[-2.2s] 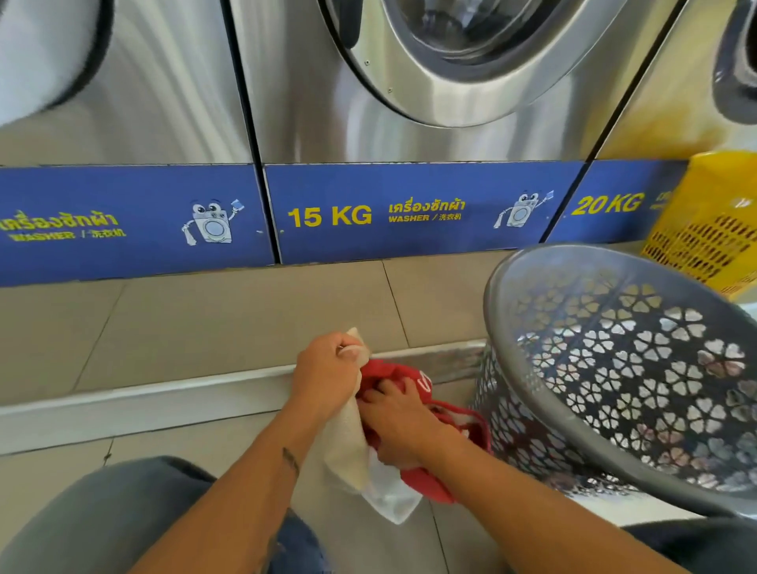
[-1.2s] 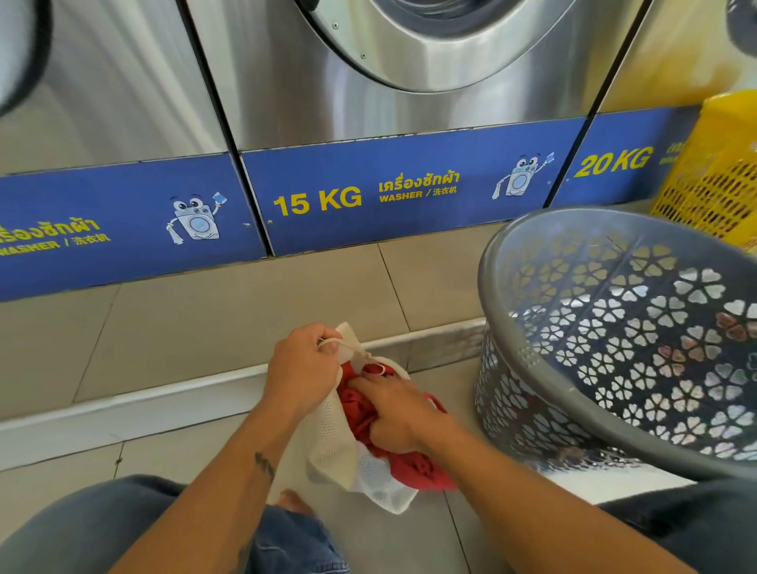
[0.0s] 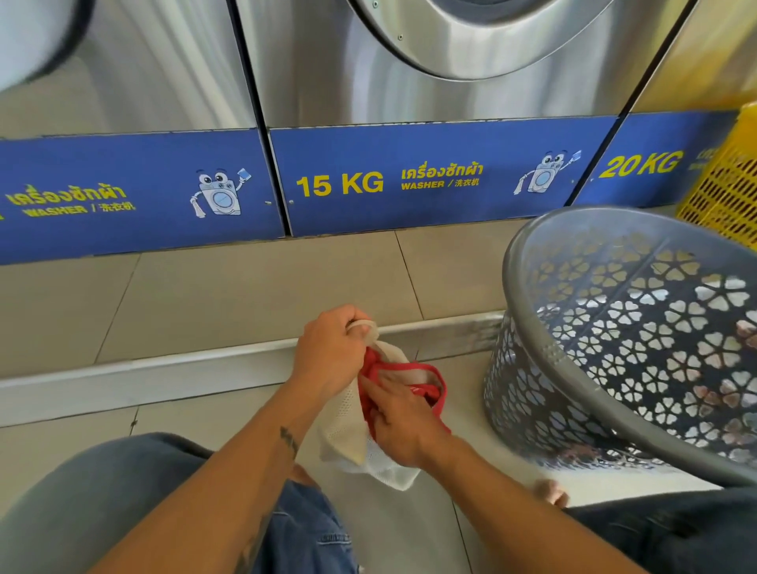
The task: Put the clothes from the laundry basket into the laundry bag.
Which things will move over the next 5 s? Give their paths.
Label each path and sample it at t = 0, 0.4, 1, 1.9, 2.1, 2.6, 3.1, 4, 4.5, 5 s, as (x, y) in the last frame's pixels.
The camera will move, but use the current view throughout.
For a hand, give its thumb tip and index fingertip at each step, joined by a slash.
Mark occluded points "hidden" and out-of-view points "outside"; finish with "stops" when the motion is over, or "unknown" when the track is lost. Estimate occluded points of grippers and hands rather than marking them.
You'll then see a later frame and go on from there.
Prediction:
white mesh laundry bag: (358, 432) (365, 432) (363, 427) (411, 464) (409, 464) (419, 463) (393, 469) (405, 467) (393, 464) (394, 468)
red garment: (400, 393) (389, 390) (381, 373) (433, 418) (414, 414) (430, 425) (417, 422) (421, 418) stops
left hand: (362, 324)/(374, 328) (357, 322)/(370, 321) (370, 319)/(388, 316) (397, 358)/(414, 356) (401, 356)/(419, 355) (416, 379)/(441, 372) (382, 364)/(406, 353) (385, 362)/(406, 351) (378, 369)/(404, 355) (382, 367)/(407, 357)
right hand: (369, 409)/(349, 372) (371, 398)/(380, 347) (377, 376)/(359, 351) (459, 433)/(464, 398) (415, 424)/(406, 381) (439, 439)/(440, 428) (435, 463)/(448, 408) (459, 458)/(443, 404) (435, 505)/(433, 453) (430, 494)/(412, 475)

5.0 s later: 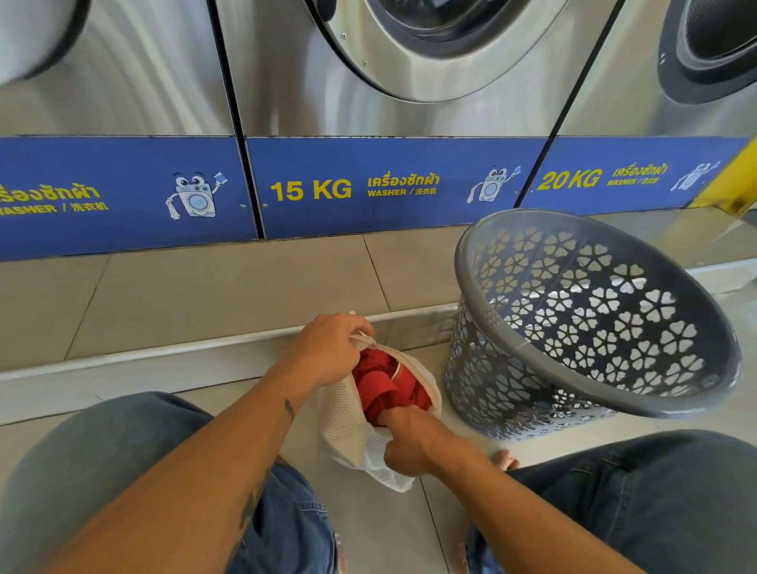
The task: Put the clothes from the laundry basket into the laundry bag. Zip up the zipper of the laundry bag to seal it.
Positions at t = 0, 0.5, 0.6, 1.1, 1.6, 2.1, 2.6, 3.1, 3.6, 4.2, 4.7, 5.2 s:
white mesh laundry bag: (367, 428) (368, 433) (367, 434) (369, 433) (368, 438) (355, 430) (347, 439) (347, 444) (350, 448) (351, 464) (346, 454) (349, 431)
red garment: (386, 386) (374, 387) (373, 386) (378, 388) (385, 409) (377, 416) (379, 430) (382, 439) (388, 442) (391, 459) (384, 457) (385, 424)
left hand: (354, 340)/(376, 332) (357, 341)/(376, 332) (358, 339)/(376, 331) (361, 343)/(378, 324) (366, 366)/(374, 329) (362, 329)/(369, 317) (360, 376)/(364, 371) (354, 374)/(358, 372) (359, 373)/(377, 374) (363, 384)/(378, 385) (351, 371)/(359, 376) (300, 355)/(294, 356)
right hand: (398, 450)/(382, 439) (404, 387)/(391, 381) (393, 403)/(372, 387) (391, 418)/(356, 404) (387, 375)/(377, 347) (374, 368)/(368, 365) (371, 374)/(366, 374) (368, 380)/(368, 382) (387, 372)/(382, 370) (393, 386)/(388, 386) (394, 395)/(385, 395) (394, 403)/(389, 404)

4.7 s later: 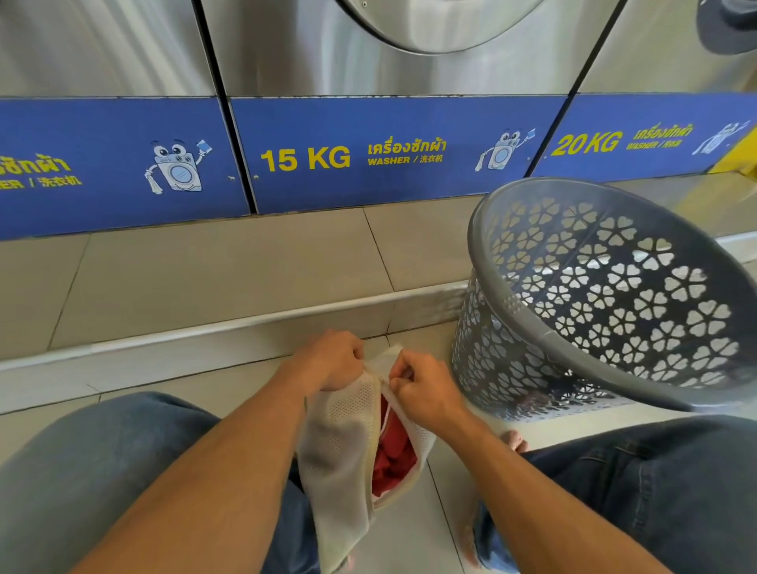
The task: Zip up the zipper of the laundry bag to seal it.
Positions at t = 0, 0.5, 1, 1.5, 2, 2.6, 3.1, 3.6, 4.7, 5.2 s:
white mesh laundry bag: (352, 447) (355, 422) (364, 438) (362, 418) (355, 425) (355, 422) (355, 401) (376, 460) (387, 454) (380, 458)
red garment: (393, 450) (393, 414) (399, 425) hidden hidden hidden hidden hidden hidden hidden
left hand: (356, 359)/(364, 364) (299, 343)/(294, 343) (375, 395)/(382, 387) (350, 356)/(356, 362) (331, 359)/(342, 366) (336, 358)/(344, 360) (342, 364)/(366, 355) (372, 392)/(391, 391) (364, 384)/(369, 389) (361, 426)/(364, 424)
right hand: (401, 384)/(393, 385) (402, 392)/(397, 395) (404, 400)/(399, 399) (418, 395)/(414, 396) (400, 415)/(397, 413) (395, 430)/(387, 435) (388, 399)/(374, 405) (392, 405)/(381, 413) (374, 403)/(373, 403) (371, 417)/(365, 416)

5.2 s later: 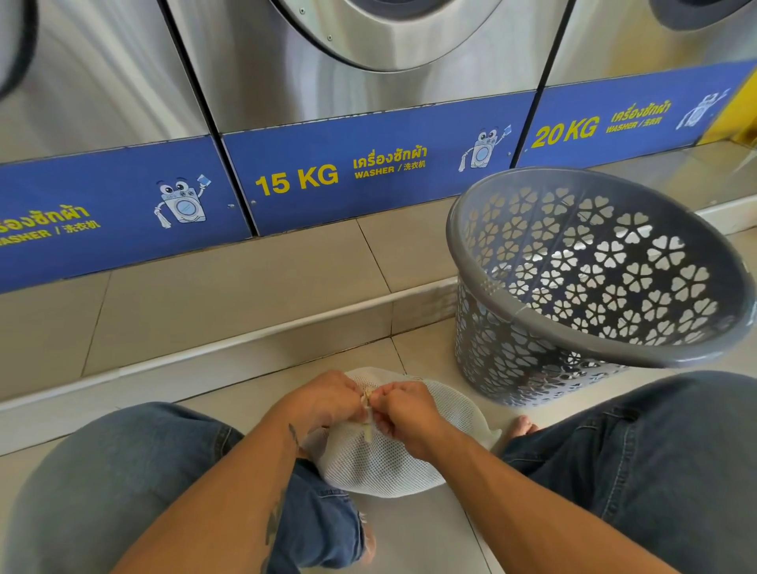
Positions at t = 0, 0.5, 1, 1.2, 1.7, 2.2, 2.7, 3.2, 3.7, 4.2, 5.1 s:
white mesh laundry bag: (384, 444) (390, 440) (391, 439) (395, 438) (399, 438) (397, 442) (399, 440) (399, 443) (394, 444) (398, 435) (399, 417)
left hand: (364, 416)/(367, 414) (366, 412)/(372, 390) (378, 420)/(372, 378) (380, 423)/(374, 377) (375, 417)/(369, 378) (373, 420)/(370, 375) (373, 413)/(380, 384) (363, 402)/(371, 388) (360, 406)/(369, 406) (356, 391)/(359, 388) (374, 377)/(375, 368)
right hand: (374, 408)/(367, 407) (375, 396)/(369, 400) (378, 401)/(373, 402) (378, 400)/(378, 399) (382, 400)/(374, 399) (383, 408)/(377, 405) (389, 401)/(381, 392) (368, 438)/(372, 397) (362, 440)/(362, 409) (368, 439)/(359, 418) (367, 414)/(372, 392)

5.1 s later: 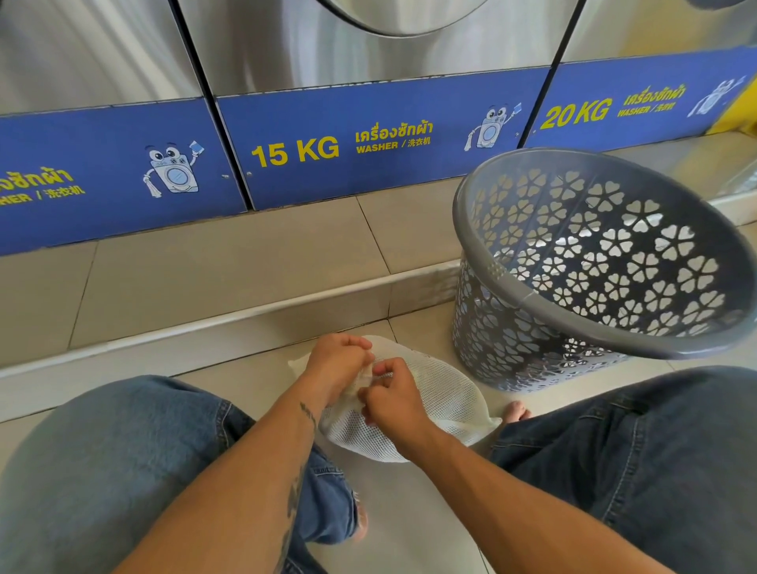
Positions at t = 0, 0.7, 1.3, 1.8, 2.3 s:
white mesh laundry bag: (396, 400) (391, 387) (359, 376) (365, 374) (285, 217)
left hand: (372, 359)/(374, 350) (376, 332)/(377, 315) (311, 318)/(284, 323) (343, 345)/(322, 318) (233, 206)/(224, 194)
right hand: (364, 396)/(369, 374) (381, 382)/(379, 356) (395, 351)/(418, 347) (391, 371)/(414, 338) (343, 210)/(365, 128)

